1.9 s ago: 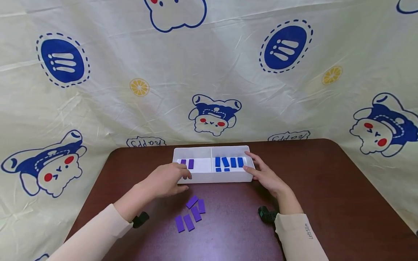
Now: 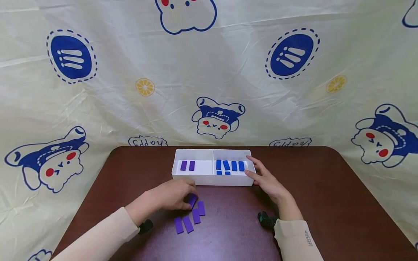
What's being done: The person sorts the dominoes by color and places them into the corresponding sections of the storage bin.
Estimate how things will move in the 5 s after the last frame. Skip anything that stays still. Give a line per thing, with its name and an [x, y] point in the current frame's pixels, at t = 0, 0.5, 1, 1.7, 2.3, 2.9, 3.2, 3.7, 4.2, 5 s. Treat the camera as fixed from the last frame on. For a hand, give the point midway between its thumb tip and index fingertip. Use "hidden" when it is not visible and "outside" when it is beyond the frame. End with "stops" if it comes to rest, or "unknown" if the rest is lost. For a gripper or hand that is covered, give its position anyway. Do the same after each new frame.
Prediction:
purple domino: [193, 201] [194, 194] [196, 186] [198, 172] [198, 163] [199, 165] stops
left hand: [202, 200] [203, 194] [206, 186] [207, 172] [207, 164] stops

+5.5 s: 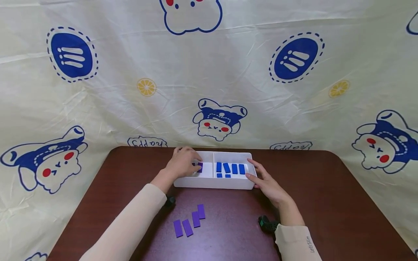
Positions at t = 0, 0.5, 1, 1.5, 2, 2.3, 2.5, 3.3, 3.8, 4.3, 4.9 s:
purple domino: [201, 212] [201, 212] [201, 212] [201, 212] [202, 212] [202, 211] [204, 211] [205, 192] [206, 176] [205, 167] [207, 167]
left hand: [209, 164] [207, 162] [211, 175] [212, 202] [212, 210] [212, 210] [214, 207] [214, 190] [215, 176] [214, 167] [215, 167]

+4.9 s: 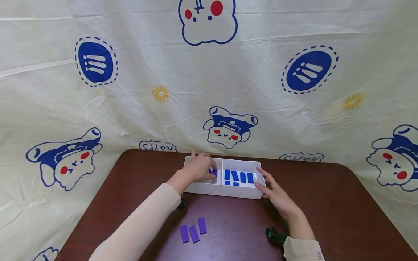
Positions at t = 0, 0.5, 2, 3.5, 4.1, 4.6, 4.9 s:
purple domino: [202, 225] [202, 225] [202, 225] [203, 226] [208, 220] [206, 214] [204, 205]
left hand: [223, 174] [224, 175] [217, 171] [213, 226] [218, 220] [217, 213] [215, 205]

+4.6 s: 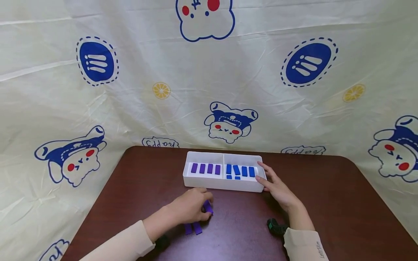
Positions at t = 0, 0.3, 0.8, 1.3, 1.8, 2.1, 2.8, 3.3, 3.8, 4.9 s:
purple domino: [208, 208] [206, 199] [201, 176] [198, 167] [196, 168] [196, 171] stops
left hand: [219, 207] [216, 198] [213, 177] [209, 166] [206, 168] stops

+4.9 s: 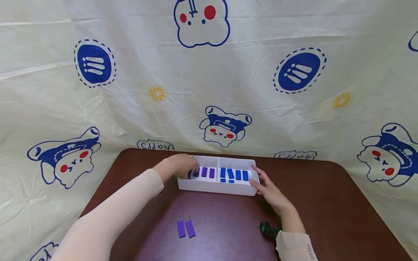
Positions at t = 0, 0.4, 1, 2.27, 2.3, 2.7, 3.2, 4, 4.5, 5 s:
purple domino: [190, 229] [190, 229] [190, 229] [190, 229] [190, 229] [190, 229] [190, 229] [191, 228] [192, 224] [193, 212]
left hand: [200, 174] [200, 174] [200, 175] [197, 180] [197, 181] [197, 194] [198, 219] [201, 226] [203, 222] [203, 210]

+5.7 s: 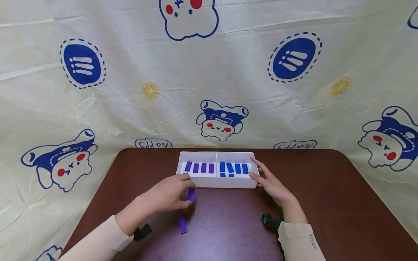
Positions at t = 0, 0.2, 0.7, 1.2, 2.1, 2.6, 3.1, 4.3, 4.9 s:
purple domino: [191, 194] [191, 191] [190, 181] [190, 169] [194, 169] [195, 172] stops
left hand: [201, 194] [201, 191] [200, 181] [200, 168] [204, 169] [204, 172] [203, 173] [203, 173] [201, 169]

